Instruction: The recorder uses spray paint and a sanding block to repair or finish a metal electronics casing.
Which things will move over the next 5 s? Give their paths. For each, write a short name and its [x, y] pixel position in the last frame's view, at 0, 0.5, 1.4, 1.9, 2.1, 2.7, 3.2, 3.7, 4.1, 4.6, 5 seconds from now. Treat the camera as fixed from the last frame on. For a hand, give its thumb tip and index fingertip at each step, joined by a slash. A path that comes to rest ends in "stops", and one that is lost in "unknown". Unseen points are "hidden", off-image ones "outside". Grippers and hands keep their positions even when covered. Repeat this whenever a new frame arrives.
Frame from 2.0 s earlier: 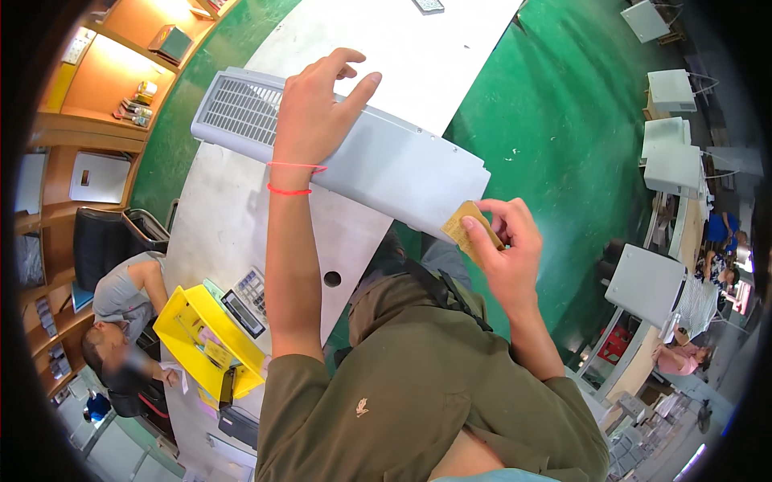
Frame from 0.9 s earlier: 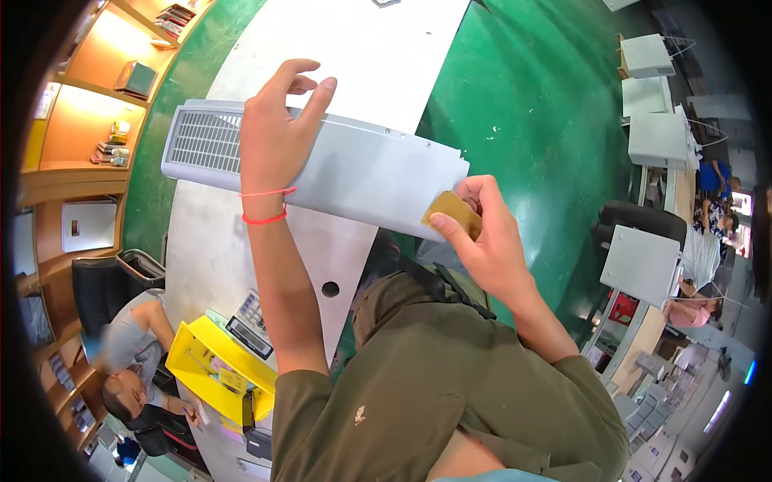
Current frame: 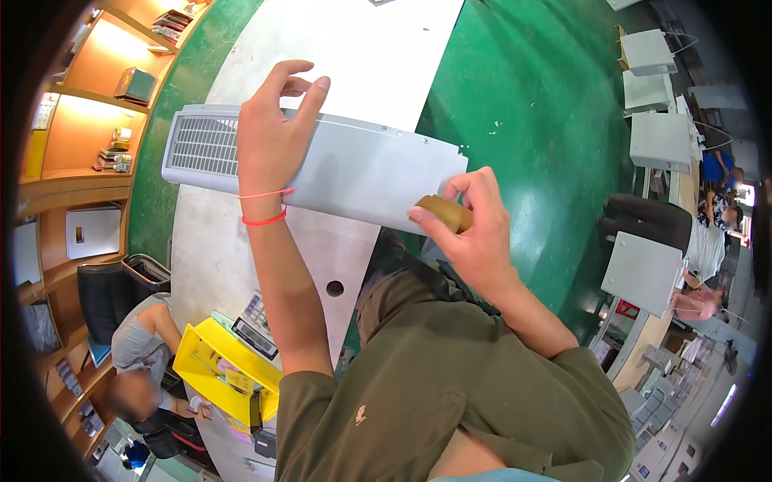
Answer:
tan sanding block: [444, 213] [447, 215] [454, 208] [442, 204] [447, 206] [438, 201] [445, 199] [461, 195] [441, 195] [439, 199] [464, 202]
left hand: [326, 81]/[309, 72] [325, 81]/[309, 72] [340, 97]/[319, 84] stops

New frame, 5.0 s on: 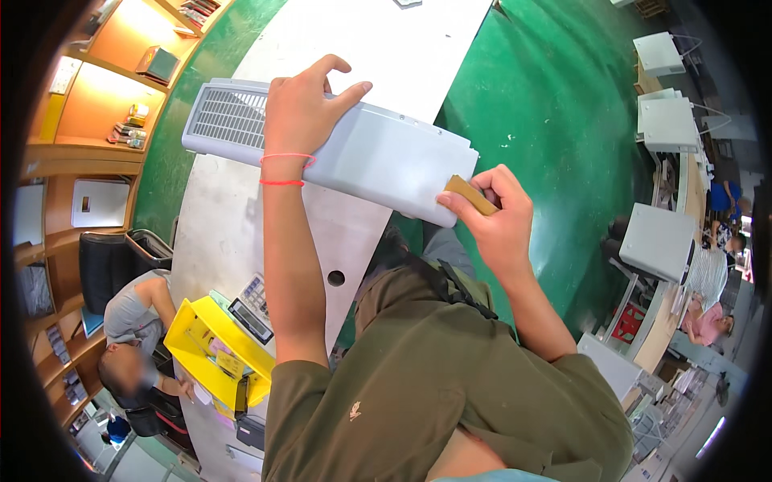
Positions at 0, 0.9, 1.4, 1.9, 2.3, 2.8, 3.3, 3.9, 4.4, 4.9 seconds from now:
tan sanding block: [472, 195] [451, 194] [460, 198] [465, 200] [450, 196] [451, 197] [452, 198] [454, 194] [446, 194] [449, 203]

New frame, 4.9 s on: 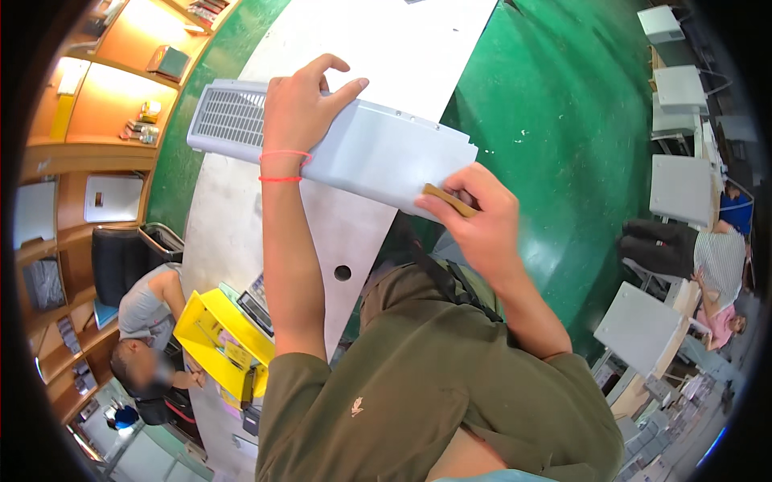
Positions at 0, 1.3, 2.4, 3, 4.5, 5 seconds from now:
tan sanding block: [450, 200] [472, 208] [465, 206] [475, 205] [450, 192] [469, 201]

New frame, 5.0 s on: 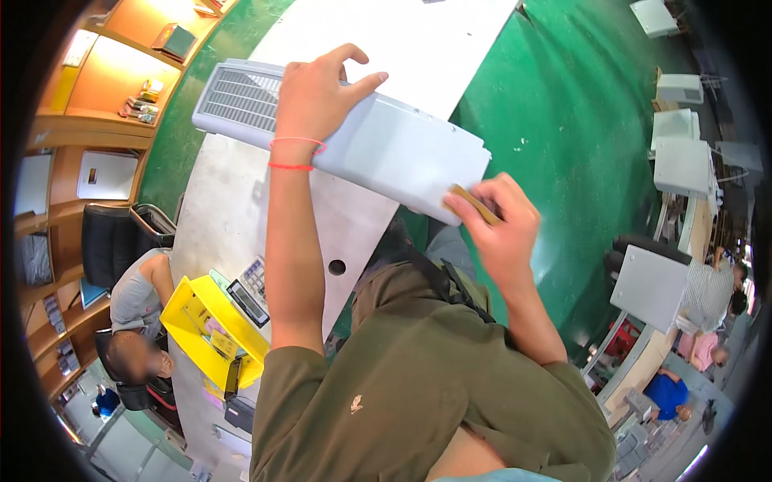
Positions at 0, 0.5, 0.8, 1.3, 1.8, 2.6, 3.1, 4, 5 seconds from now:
tan sanding block: [475, 205] [476, 211] [476, 213] [474, 211] [456, 207] [463, 205] [485, 210] [484, 202] [471, 197]

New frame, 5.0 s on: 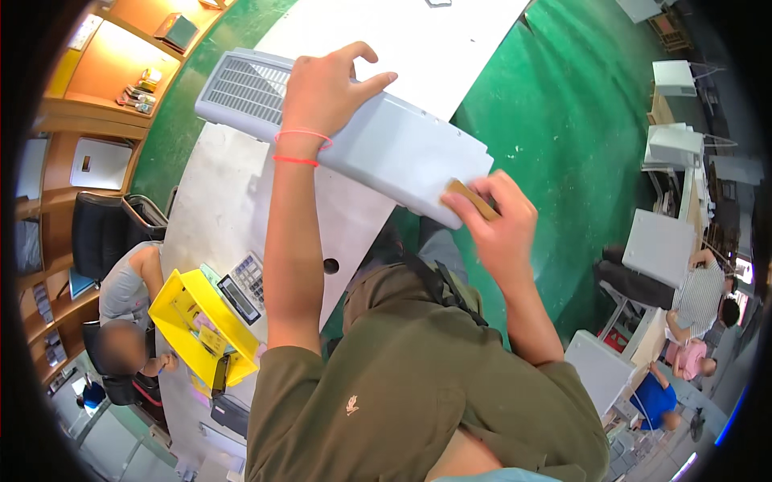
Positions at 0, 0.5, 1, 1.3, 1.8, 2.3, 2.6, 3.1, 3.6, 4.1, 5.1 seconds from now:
tan sanding block: [473, 200] [463, 199] [465, 205] [459, 202] [475, 211] [478, 210] [479, 209] [465, 207] [454, 205] [470, 211] [455, 202]

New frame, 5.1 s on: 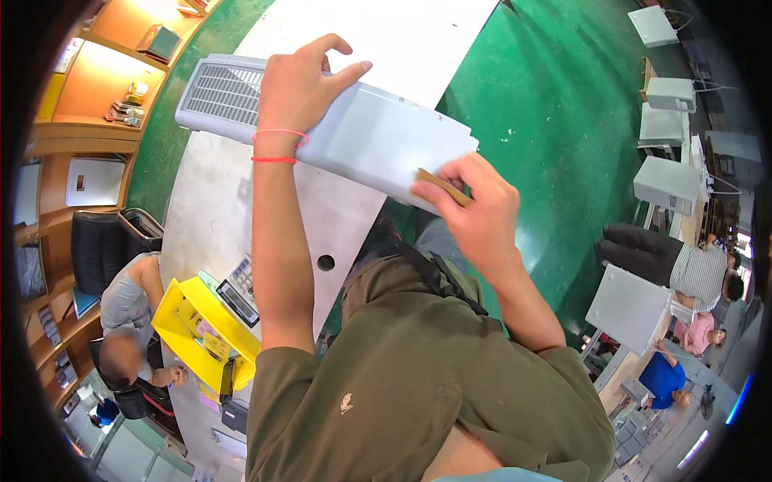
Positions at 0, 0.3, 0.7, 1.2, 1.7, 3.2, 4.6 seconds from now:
tan sanding block: [444, 187] [448, 186] [475, 191] [456, 185] [445, 177] [425, 177] [570, 205]
left hand: [363, 67]/[343, 56] [365, 66]/[343, 53] [369, 64]/[343, 54] [363, 65]/[342, 55] [364, 66]/[343, 56] [359, 67]/[340, 59] [410, 232]/[428, 190]
right hand: [426, 186]/[455, 190] [427, 184]/[458, 186] [438, 185]/[466, 185] [430, 180]/[459, 180] [427, 177]/[456, 182] [411, 176]/[439, 173] [567, 190]/[566, 197]

